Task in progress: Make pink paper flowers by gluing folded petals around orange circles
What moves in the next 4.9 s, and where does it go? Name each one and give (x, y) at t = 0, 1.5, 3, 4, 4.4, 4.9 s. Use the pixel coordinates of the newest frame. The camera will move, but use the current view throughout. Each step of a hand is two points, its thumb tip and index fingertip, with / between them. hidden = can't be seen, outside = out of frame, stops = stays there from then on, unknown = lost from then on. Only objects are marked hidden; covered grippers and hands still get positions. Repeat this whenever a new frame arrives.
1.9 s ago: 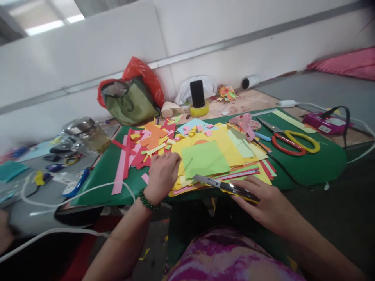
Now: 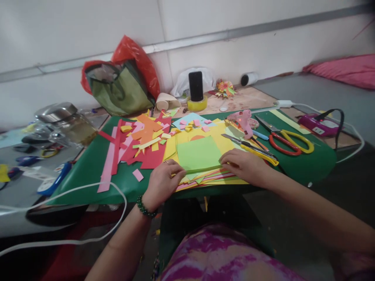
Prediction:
left hand: (184, 171)/(184, 177) (181, 176)/(180, 181) (185, 174)/(183, 181) (175, 188)/(191, 180) (179, 190)/(184, 180) (203, 194)/(199, 172)
right hand: (223, 164)/(221, 169) (221, 164)/(225, 168) (220, 164)/(226, 168) (227, 172)/(215, 173) (239, 169)/(224, 171) (212, 178)/(205, 174)

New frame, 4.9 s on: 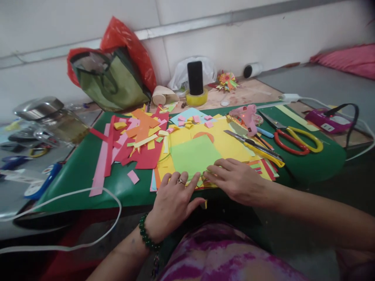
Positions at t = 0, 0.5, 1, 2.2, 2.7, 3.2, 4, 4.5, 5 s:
yellow and black utility knife: (257, 148) (257, 148) (252, 144) (252, 180) (251, 182) (250, 184) (248, 185) (244, 185) (239, 185)
left hand: (203, 197)/(198, 174) (196, 199)/(192, 177) (200, 172)/(199, 170) (221, 200)/(218, 171) (227, 213)/(218, 170) (227, 215)/(217, 171) (221, 219)/(212, 171) (216, 219)/(203, 173) (217, 219)/(204, 173)
right hand: (212, 180)/(205, 175) (237, 172)/(228, 172) (253, 150)/(255, 141) (265, 188)/(254, 178) (270, 191)/(257, 182) (269, 194)/(255, 184) (264, 193)/(251, 185) (258, 194)/(247, 185) (254, 194)/(242, 186)

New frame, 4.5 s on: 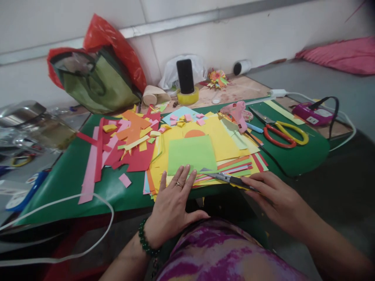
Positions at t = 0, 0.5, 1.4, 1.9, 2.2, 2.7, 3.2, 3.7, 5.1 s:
yellow and black utility knife: (236, 181) (231, 182) (221, 183) (217, 184) (220, 181) (223, 178) (227, 176) (225, 181) (217, 184)
light green paper sheet: (192, 155) (192, 155) (191, 156) (191, 156) (197, 157) (199, 156) stops
left hand: (210, 217)/(196, 172) (211, 217)/(197, 171) (195, 215)/(183, 171) (198, 214)/(183, 172) (205, 214)/(188, 173) (197, 214)/(186, 174) (199, 216)/(187, 174) (201, 219)/(189, 175) (200, 221)/(188, 175)
right hand: (250, 189)/(239, 181) (246, 190)/(234, 182) (236, 190)/(225, 183) (231, 190)/(219, 184) (234, 187)/(222, 180) (236, 185)/(224, 177) (240, 185)/(229, 176) (240, 190)/(230, 181) (232, 189)/(220, 183)

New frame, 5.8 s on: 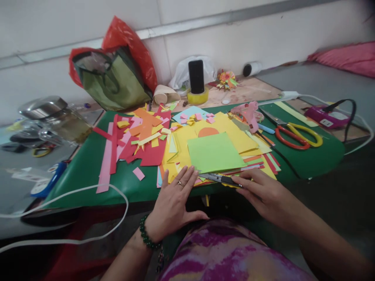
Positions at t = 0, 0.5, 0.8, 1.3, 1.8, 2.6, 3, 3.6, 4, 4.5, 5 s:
yellow and black utility knife: (227, 180) (232, 183) (252, 192) (243, 134) (244, 131) (252, 138) (252, 138) hidden hidden hidden hidden
narrow green paper strip: hidden hidden (213, 181) (223, 175) (223, 175) (218, 175) (187, 100) (183, 122) stops
left hand: (210, 219)/(198, 172) (210, 218)/(199, 172) (202, 195)/(196, 171) (212, 179)/(206, 179) (211, 178)/(209, 179) (208, 179)/(207, 181) (184, 118)/(186, 123) (184, 120)/(179, 121) (185, 121)/(181, 119) (184, 119)/(182, 117) (185, 116)/(179, 118)
right hand: (242, 186)/(230, 181) (245, 186)/(234, 181) (266, 191)/(252, 185) (247, 137)/(245, 135) (243, 135)/(243, 133) (228, 176)/(230, 177) (204, 111)/(207, 116) (182, 121)/(187, 123) (182, 121)/(185, 125) (181, 121)/(184, 123) (179, 125)/(184, 127)

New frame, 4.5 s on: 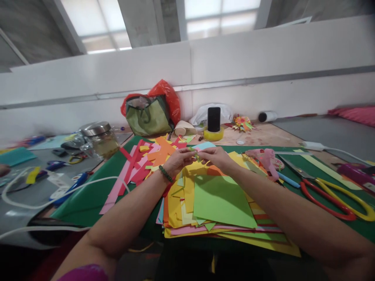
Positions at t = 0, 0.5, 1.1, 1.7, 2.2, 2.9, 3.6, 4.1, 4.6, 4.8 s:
left hand: (198, 153)/(196, 151) (199, 151)/(193, 152) (203, 155)/(198, 157) (206, 162)/(202, 164) (202, 159)/(199, 160) (199, 148)/(204, 159) (204, 154)/(201, 155) (207, 157)/(203, 157) (208, 156)/(201, 158) (206, 152)/(205, 159)
right hand: (195, 155)/(197, 158) (192, 158)/(196, 161) (201, 141)/(202, 151) (199, 154)/(200, 153) (201, 151)/(203, 150) (201, 153)/(201, 151) (202, 146)/(203, 147) (201, 152)/(202, 155) stops

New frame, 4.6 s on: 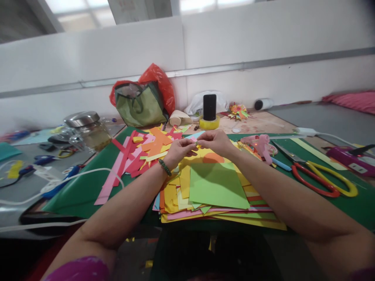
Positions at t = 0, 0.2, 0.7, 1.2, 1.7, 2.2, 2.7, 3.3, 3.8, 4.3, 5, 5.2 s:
narrow green paper strip: (197, 144) (197, 144) (197, 148) (200, 152) (198, 146) (196, 146) (195, 150) (195, 147) (196, 146) (195, 141) (195, 145) (197, 149)
left hand: (202, 144)/(196, 146) (201, 139)/(200, 147) (201, 145)/(199, 150) (203, 148)/(201, 151) (207, 152)/(205, 148) (202, 145)/(200, 150) (202, 151)/(199, 150) (202, 151)/(197, 151) (201, 149)/(195, 149) (195, 138)/(194, 145) (198, 142)/(193, 146) (199, 142)/(193, 147)
right hand: (197, 142)/(196, 143) (199, 142)/(197, 142) (199, 145)/(196, 143) (197, 144)/(197, 144) (195, 141)/(196, 144) (197, 142)/(196, 145) (196, 143)/(194, 145) (197, 142)/(197, 146) (199, 143)/(202, 148) (199, 141)/(201, 145) (196, 142)/(196, 145) (194, 142)/(195, 146)

